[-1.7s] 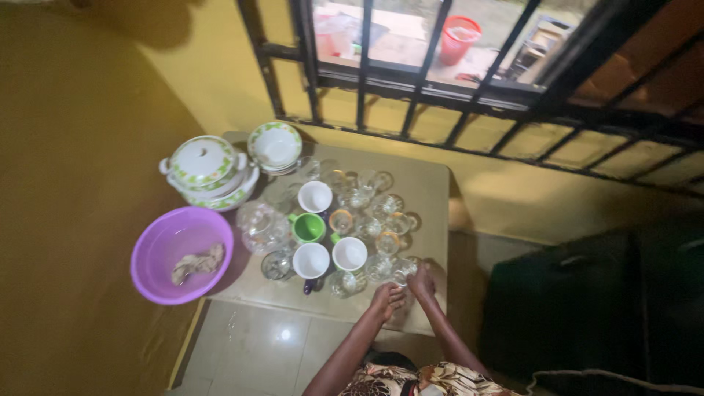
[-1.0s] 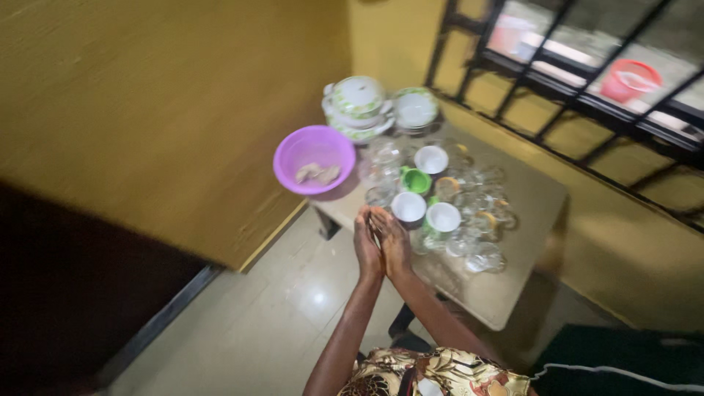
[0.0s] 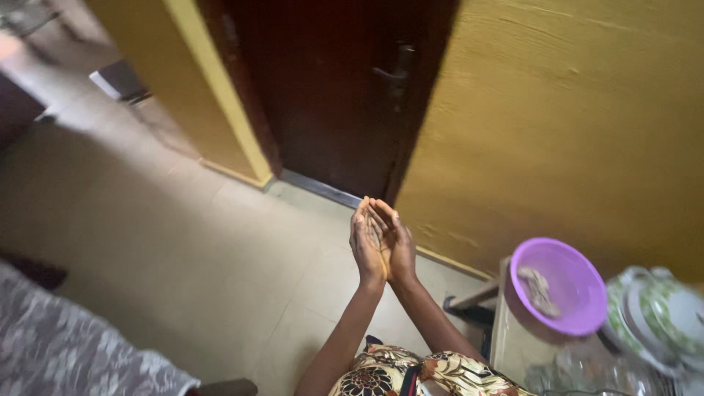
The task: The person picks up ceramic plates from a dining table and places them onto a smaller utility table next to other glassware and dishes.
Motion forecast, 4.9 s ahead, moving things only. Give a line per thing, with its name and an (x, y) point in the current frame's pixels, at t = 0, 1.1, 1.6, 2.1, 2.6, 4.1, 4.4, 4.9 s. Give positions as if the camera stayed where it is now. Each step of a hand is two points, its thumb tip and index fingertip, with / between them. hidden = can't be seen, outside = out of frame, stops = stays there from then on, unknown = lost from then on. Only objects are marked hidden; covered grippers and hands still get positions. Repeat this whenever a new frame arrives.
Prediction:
left hand: (358, 219)/(365, 200) (138, 212)/(143, 196) (68, 211)/(68, 200) (5, 190)/(3, 185) outside outside outside outside
right hand: (396, 213)/(377, 202) (175, 190)/(158, 190) (95, 186)/(79, 191) (30, 167)/(17, 177) outside outside outside outside

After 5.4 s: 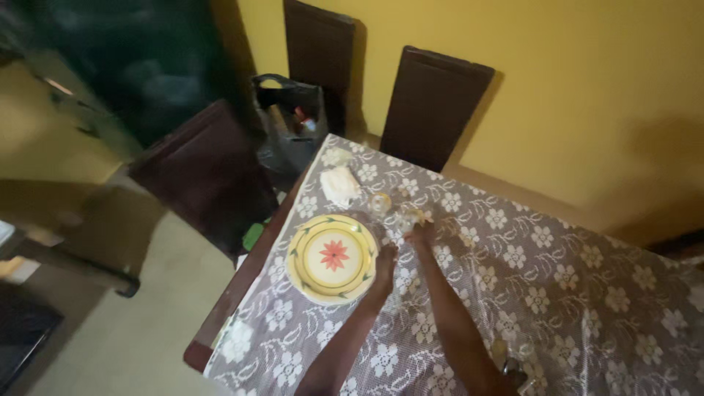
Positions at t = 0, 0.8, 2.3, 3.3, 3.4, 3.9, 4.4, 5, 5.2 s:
gold-rimmed drinking glass: (409, 221) (273, 303) outside outside outside outside outside outside outside
left hand: (393, 242)/(398, 243) (220, 339)/(236, 326) outside outside outside outside outside outside outside
right hand: (399, 232)/(416, 209) (263, 323)/(259, 325) outside outside outside outside outside outside outside

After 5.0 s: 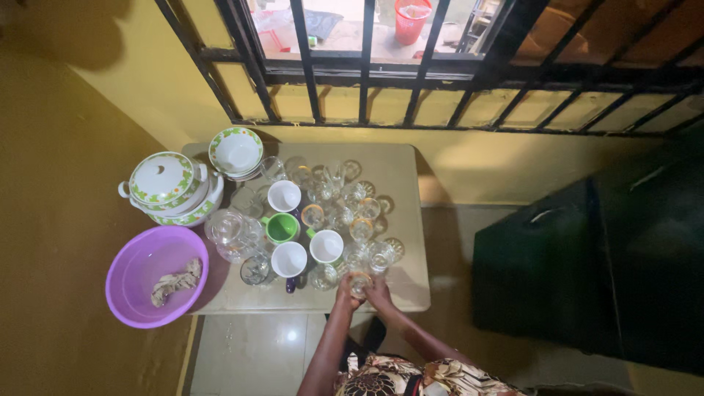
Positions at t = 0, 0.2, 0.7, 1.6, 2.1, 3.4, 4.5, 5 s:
gold-rimmed drinking glass: (361, 285) (355, 292) (349, 287) (350, 292) (348, 292) (328, 354) hidden hidden
gold-rimmed glass mug: (368, 209) (368, 209) (366, 215) (362, 214) (360, 213) (359, 294) hidden hidden
left hand: (351, 260)/(363, 264) (354, 261)/(365, 261) (339, 254)/(354, 255) (344, 263)/(358, 264) (343, 261)/(355, 264) (313, 327)/(330, 329) outside unknown
right hand: (359, 283)/(362, 271) (382, 263)/(386, 268) (368, 213)/(372, 206) (374, 207)/(381, 204) (371, 209)/(370, 210) (351, 303)/(354, 304) outside unknown

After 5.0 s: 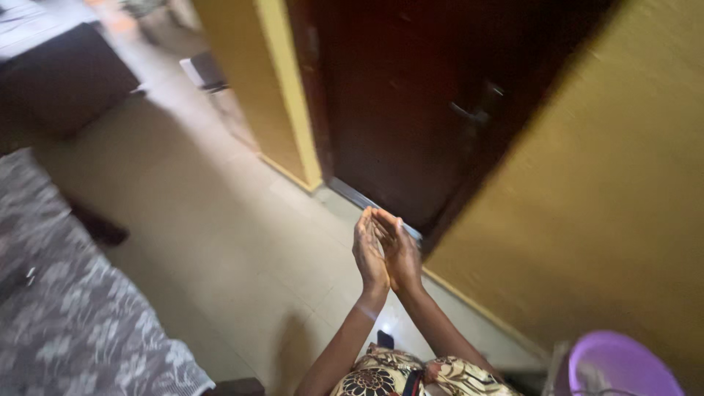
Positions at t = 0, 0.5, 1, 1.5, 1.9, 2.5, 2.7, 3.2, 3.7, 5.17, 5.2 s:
left hand: (358, 227)/(367, 209) (253, 218)/(259, 201) (158, 225)/(163, 210) (79, 232)/(82, 221) (38, 218)/(34, 209) outside outside outside outside outside outside
right hand: (401, 221)/(379, 214) (287, 190)/(266, 195) (183, 190)/(169, 200) (90, 191)/(81, 208) (35, 177)/(26, 195) outside outside outside outside outside outside

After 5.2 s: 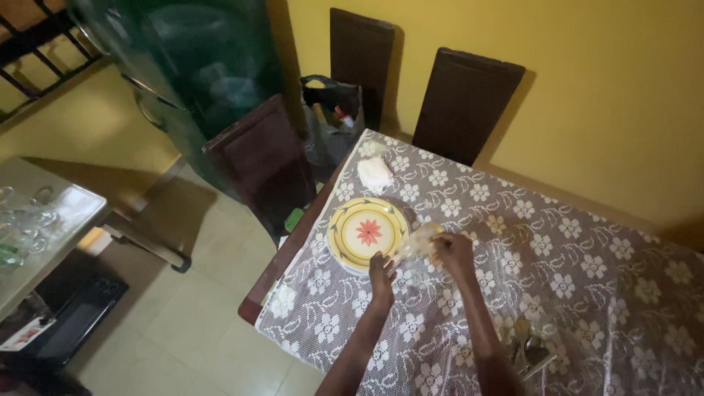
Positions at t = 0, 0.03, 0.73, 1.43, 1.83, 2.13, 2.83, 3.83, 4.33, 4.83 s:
gold-rimmed drinking glass: (419, 242) (414, 246) (279, 315) (120, 353) (64, 325) (39, 310) outside outside outside outside
left hand: (375, 254)/(381, 249) (373, 255)/(379, 250) (244, 320)/(256, 314) outside outside outside outside outside outside outside
right hand: (438, 239)/(432, 238) (434, 243)/(428, 242) (272, 303)/(254, 298) (79, 384)/(71, 381) (30, 337)/(31, 331) outside outside outside outside outside

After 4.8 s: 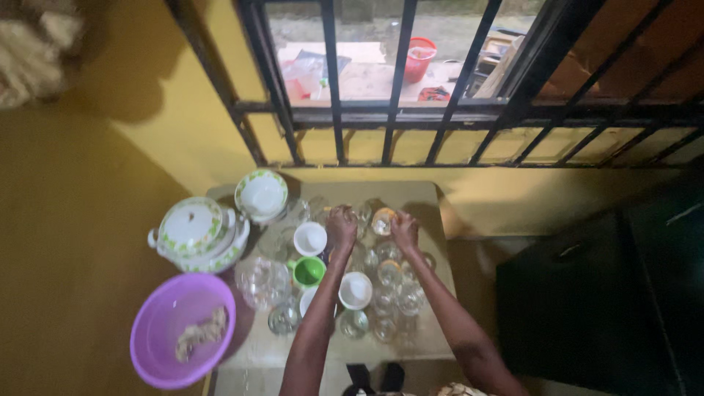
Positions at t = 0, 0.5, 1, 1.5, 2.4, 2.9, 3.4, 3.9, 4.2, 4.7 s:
gold-rimmed drinking glass: (384, 222) (377, 222) (374, 225) (373, 228) (315, 300) hidden hidden hidden hidden hidden
left hand: (352, 212)/(349, 206) (355, 197)/(355, 199) (353, 192)/(355, 193) (349, 196)/(352, 197) (228, 383)/(238, 349) outside unknown
right hand: (392, 215)/(393, 212) (381, 217)/(385, 214) (381, 222)/(382, 218) (378, 227)/(381, 214) (286, 347)/(254, 346) outside outside unknown

